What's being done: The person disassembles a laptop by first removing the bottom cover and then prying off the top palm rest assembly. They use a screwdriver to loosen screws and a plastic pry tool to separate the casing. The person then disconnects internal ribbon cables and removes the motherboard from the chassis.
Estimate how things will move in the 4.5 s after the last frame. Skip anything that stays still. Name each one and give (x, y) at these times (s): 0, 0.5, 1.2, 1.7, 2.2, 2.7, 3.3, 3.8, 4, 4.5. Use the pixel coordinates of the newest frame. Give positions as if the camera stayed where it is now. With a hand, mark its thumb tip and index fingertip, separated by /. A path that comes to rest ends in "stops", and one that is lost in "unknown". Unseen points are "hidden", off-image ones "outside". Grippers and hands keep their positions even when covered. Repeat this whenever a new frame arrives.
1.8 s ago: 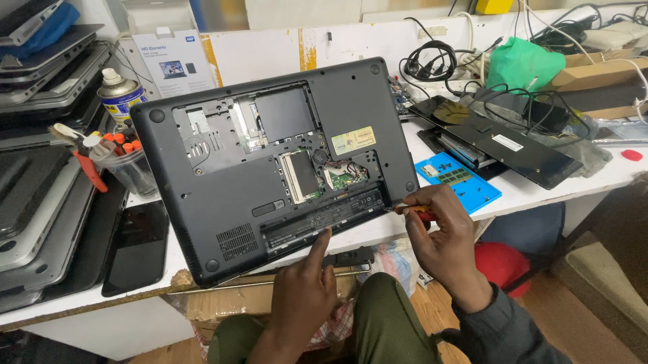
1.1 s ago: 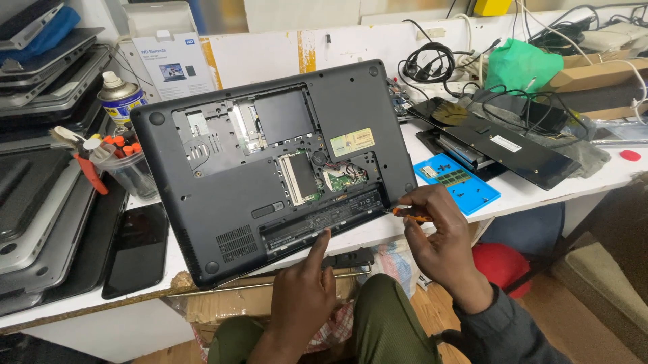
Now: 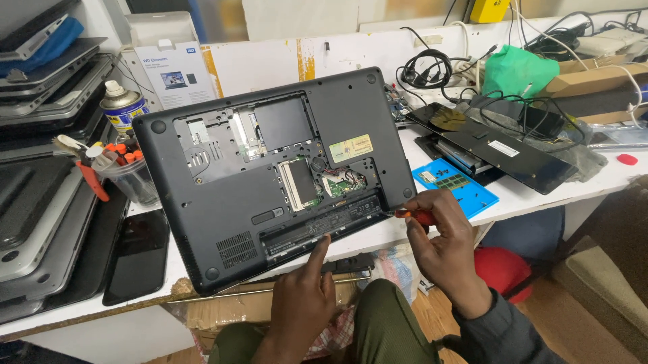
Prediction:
black and silver laptop: (275, 179) (275, 179) (283, 172) (279, 176) (270, 177) (265, 175) (260, 175) (258, 173) (267, 170) (267, 170)
orange screwdriver: (409, 215) (406, 217) (413, 215) (411, 217) (417, 220) (431, 243) (428, 272) (427, 273) (418, 282) (411, 285)
left hand: (331, 277)/(327, 235) (332, 278)/(327, 235) (230, 220)/(203, 209) (199, 203)/(193, 187) (198, 213)/(184, 193) (195, 213)/(183, 194) (193, 208)/(185, 193) (186, 132)/(200, 150) (409, 197)/(402, 205) (447, 171)/(452, 180)
right hand: (412, 216)/(409, 209) (411, 221)/(398, 215) (404, 218)/(409, 210) (424, 227)/(408, 216) (418, 224)/(416, 218) (436, 226)/(438, 209) (428, 250)/(427, 234) (421, 258)/(420, 240) (408, 266)/(408, 247) (405, 281)/(397, 254)

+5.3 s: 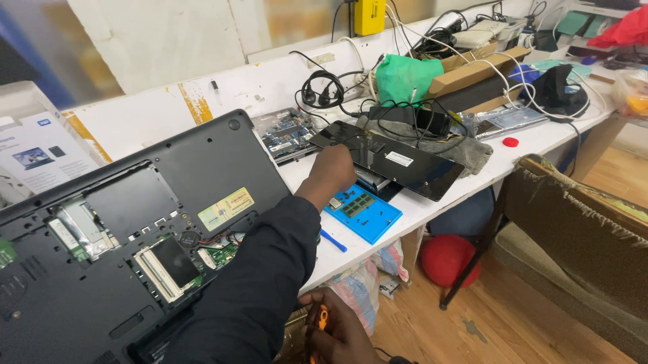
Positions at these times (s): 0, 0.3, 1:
left hand: (345, 172)/(344, 169) (302, 153)/(319, 159) (10, 329)/outside
right hand: (307, 329)/(299, 303) (307, 324)/(306, 297) (297, 298)/(284, 283)

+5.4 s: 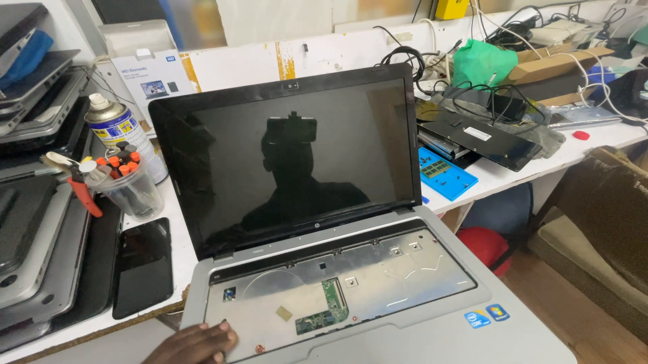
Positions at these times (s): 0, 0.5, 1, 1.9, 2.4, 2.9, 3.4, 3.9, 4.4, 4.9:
black and silver laptop: (322, 243) (316, 240) (304, 218) (301, 205) (301, 198) (298, 196) (296, 194) (296, 194) (292, 197) (289, 200)
orange screwdriver: hidden hidden hidden (439, 207) (434, 198) (430, 148) (429, 160) (428, 171) stops
blue plastic pry tool: (424, 199) (424, 199) (424, 199) (424, 199) (424, 199) (424, 199) (424, 199) (417, 165) (357, 253) (344, 252)
silver palm rest assembly: (359, 326) (343, 329) (332, 298) (332, 278) (324, 270) (323, 270) (323, 269) (331, 264) (327, 266) (326, 270)
left hand: (220, 359)/(235, 329) (219, 359)/(228, 337) (210, 321)/(223, 300) (220, 307)/(228, 288) (209, 297)/(223, 279) (215, 330)/(226, 292) (216, 318)/(228, 290) outside/(228, 303) outside/(241, 309) outside/(246, 305)

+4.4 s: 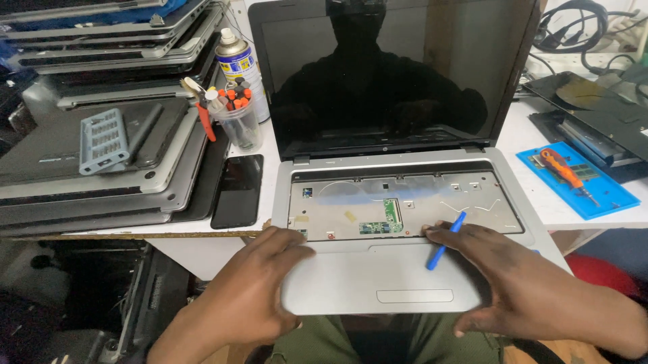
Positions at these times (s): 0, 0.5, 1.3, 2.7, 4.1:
black and silver laptop: (387, 162) (383, 164) (388, 164) (396, 162) (402, 166)
blue plastic pry tool: (447, 241) (434, 234) (440, 234) (489, 246) outside
left hand: (294, 325)/(312, 255) (288, 333)/(317, 253) (286, 192)/(279, 182) (378, 174)/(356, 157) (379, 316)/(391, 231)
right hand: (453, 334)/(430, 234) (431, 329)/(421, 227) (435, 328)/(425, 226) (457, 317)/(462, 240) outside/(628, 306)

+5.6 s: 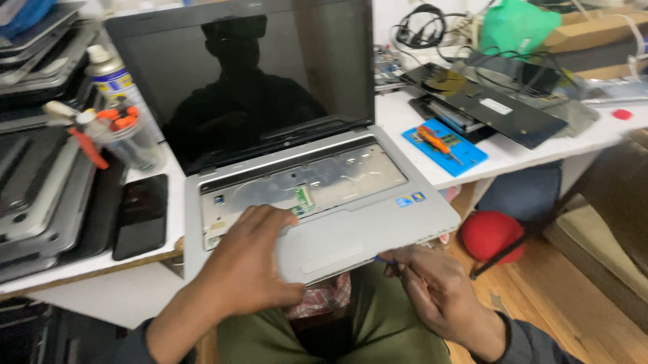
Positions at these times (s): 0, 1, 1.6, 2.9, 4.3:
black and silver laptop: (291, 152) (275, 162) (261, 170) (253, 177) (276, 152)
blue plastic pry tool: (385, 260) (339, 191) (346, 198) (348, 202) (364, 248)
silver palm rest assembly: (319, 215) (309, 220) (301, 223) (286, 234) (311, 209)
left hand: (298, 292)/(294, 224) (298, 294)/(284, 224) (248, 305)/(151, 287) (218, 321)/(164, 282) (234, 305)/(187, 282)
right hand: (409, 267)/(382, 255) (361, 282)/(334, 205) (359, 275)/(335, 207) (363, 259)/(333, 210) (350, 251)/(332, 226)

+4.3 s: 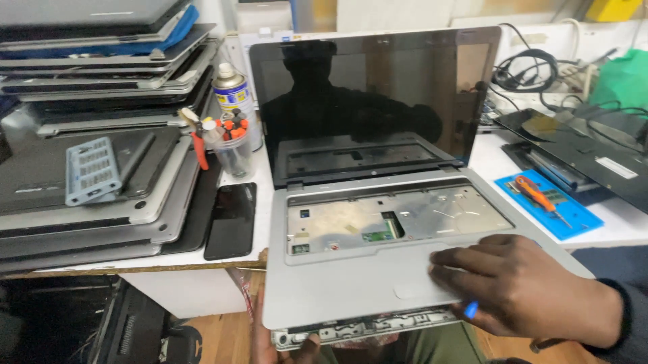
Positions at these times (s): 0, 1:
blue plastic pry tool: (471, 308) (528, 218)
left hand: (305, 329)/(262, 294) (293, 273)/(268, 231)
right hand: (454, 308)/(431, 273) (501, 216)/(526, 229)

